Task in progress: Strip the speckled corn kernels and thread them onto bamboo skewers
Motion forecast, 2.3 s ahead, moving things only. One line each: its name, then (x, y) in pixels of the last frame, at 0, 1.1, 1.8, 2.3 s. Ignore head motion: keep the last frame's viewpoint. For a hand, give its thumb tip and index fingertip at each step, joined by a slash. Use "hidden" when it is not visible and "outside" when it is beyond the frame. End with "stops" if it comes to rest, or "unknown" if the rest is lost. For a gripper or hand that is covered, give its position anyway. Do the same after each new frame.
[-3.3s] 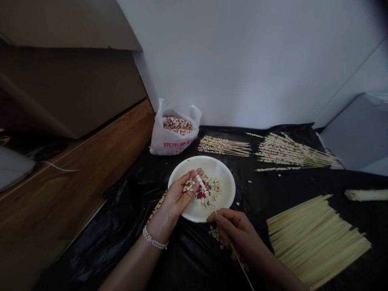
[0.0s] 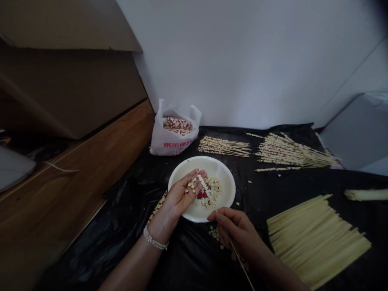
left hand: (196, 177)/(198, 167) (196, 174)/(197, 168) (190, 170)/(198, 168) (194, 174)/(193, 166)

